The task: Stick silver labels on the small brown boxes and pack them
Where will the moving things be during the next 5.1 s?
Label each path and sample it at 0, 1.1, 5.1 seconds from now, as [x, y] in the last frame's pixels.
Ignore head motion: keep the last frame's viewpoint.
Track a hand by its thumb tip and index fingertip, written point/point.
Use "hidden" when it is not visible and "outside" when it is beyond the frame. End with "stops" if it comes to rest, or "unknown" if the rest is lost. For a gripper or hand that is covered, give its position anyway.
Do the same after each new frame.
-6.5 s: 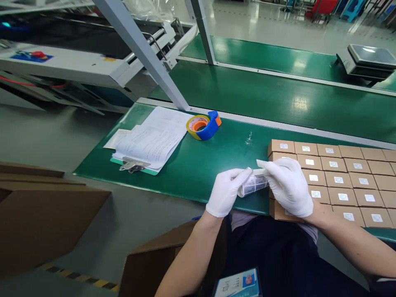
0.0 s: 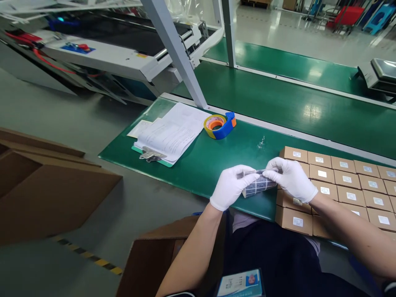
sheet of silver labels: [259, 185] [255, 183] [234, 161]
small silver label: hidden [257, 150] outside
right hand: [263, 172]/[267, 175] [264, 170]/[261, 151] outside

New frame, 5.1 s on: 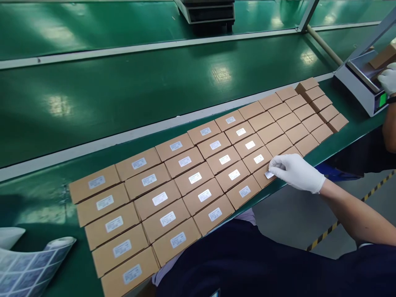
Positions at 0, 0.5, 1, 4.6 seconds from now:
small silver label: [270, 174] [269, 174] [258, 162] hidden
right hand: [270, 169]/[272, 175] [271, 168]/[279, 164] [248, 193]/[256, 161] outside

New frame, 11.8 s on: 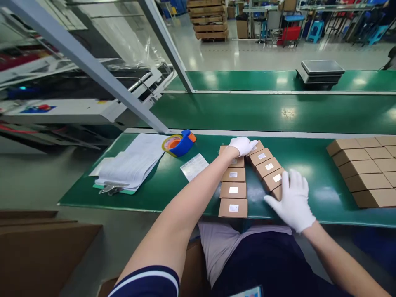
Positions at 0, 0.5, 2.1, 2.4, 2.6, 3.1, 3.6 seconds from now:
row of small brown boxes: [269, 167] [270, 158] outside outside outside outside outside
row of small brown boxes: [233, 176] [233, 176] [233, 176] [233, 176] [234, 176] [270, 181] [223, 190]
left hand: [259, 142]/[250, 151] [241, 115]/[233, 139] outside [118, 240]/[131, 225] [215, 153]/[217, 145] [238, 168]/[242, 169] [149, 227]/[151, 208]
right hand: [266, 196]/[281, 173] [279, 188]/[300, 154] outside/[157, 287] [220, 242]/[207, 222] [220, 235]/[217, 209] [281, 203]/[284, 179] [240, 226]/[240, 191]

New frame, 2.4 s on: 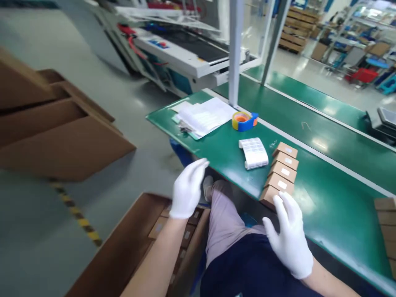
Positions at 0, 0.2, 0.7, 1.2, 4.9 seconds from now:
row of small brown boxes: [159, 242] [158, 244] [155, 250] [151, 260] hidden
row of small brown boxes: [282, 173] [284, 173] [307, 195] [283, 178] hidden
left hand: [201, 169]/[205, 164] [289, 146]/[289, 141] [293, 169]/[291, 171] [251, 173]/[247, 161] unknown
right hand: [267, 219]/[273, 196] [260, 213]/[271, 191] [318, 221]/[329, 201] [290, 217]/[302, 187] outside

